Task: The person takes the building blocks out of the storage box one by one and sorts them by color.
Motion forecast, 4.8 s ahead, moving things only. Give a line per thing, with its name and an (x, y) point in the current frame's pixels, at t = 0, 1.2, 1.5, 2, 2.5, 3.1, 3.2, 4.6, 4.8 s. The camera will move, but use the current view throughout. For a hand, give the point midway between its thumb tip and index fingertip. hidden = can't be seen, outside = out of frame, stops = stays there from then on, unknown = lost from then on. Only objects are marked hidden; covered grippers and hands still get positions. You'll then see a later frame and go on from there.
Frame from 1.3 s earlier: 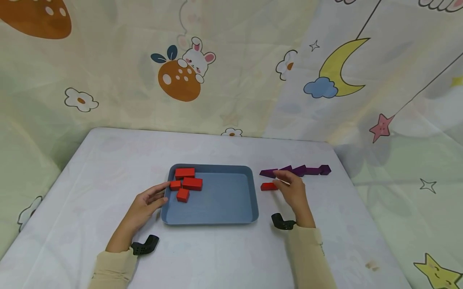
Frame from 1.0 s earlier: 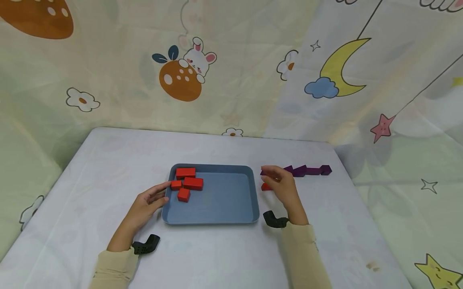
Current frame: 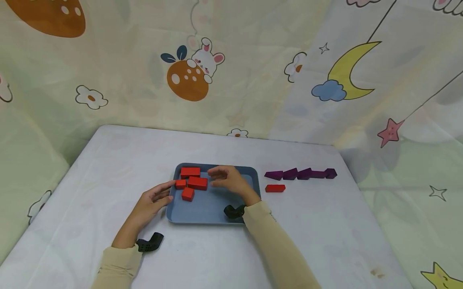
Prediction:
red rectangular block: (198, 183) (212, 176) (228, 177) (274, 178) (299, 183) (295, 187) stops
right hand: (210, 179) (219, 176) (236, 175) (283, 176) (308, 181) (304, 186) (304, 186) (240, 168) (228, 170)

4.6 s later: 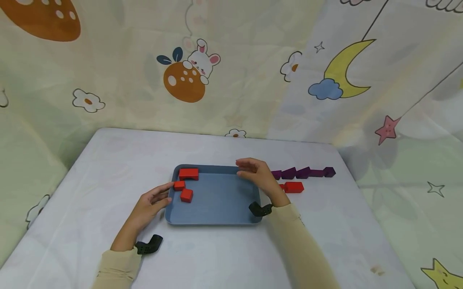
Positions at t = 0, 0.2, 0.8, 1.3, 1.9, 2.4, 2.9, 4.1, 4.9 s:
red arch block: (189, 173) (189, 173) (189, 173) (188, 174) (193, 173) (215, 170) (256, 169) (317, 179) (314, 186)
right hand: (238, 168) (226, 170) (201, 176) (196, 177) (199, 173) (223, 169) (265, 169) (325, 179) (324, 183)

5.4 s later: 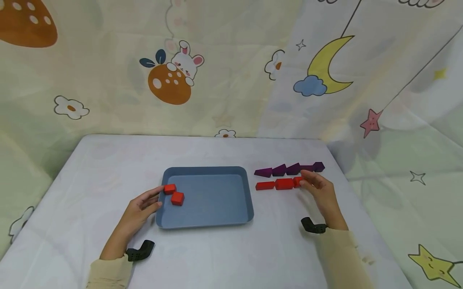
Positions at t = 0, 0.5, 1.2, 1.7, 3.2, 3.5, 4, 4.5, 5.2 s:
red cube block: (177, 198) (177, 198) (177, 198) (177, 198) (177, 198) (177, 198) (183, 195) (209, 189) (259, 184)
right hand: (303, 177) (279, 178) (251, 181) (227, 186) (179, 199) (178, 200) (185, 197) (211, 191) (263, 184)

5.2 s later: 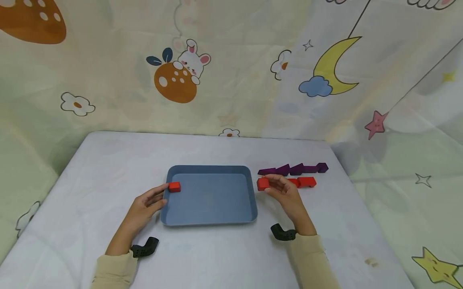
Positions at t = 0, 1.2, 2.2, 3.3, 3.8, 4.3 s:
red cube block: (263, 184) (324, 177) (320, 181) stops
right hand: (267, 184) (328, 176) (327, 175) (278, 172) (246, 168) (217, 172)

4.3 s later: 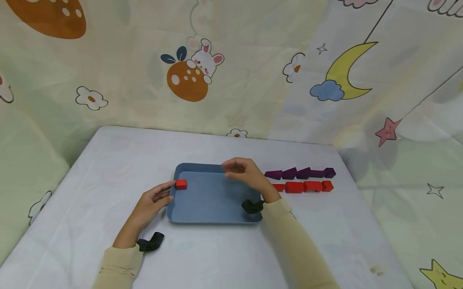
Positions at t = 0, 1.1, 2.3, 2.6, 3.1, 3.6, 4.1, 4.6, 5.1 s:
small red block: (181, 185) (180, 184) (225, 176) (243, 177) (278, 176) (312, 179) (331, 178) (341, 182) (339, 183)
right hand: (225, 171) (184, 183) (227, 177) (246, 177) (282, 177) (316, 177) (337, 177) (346, 180) (343, 181)

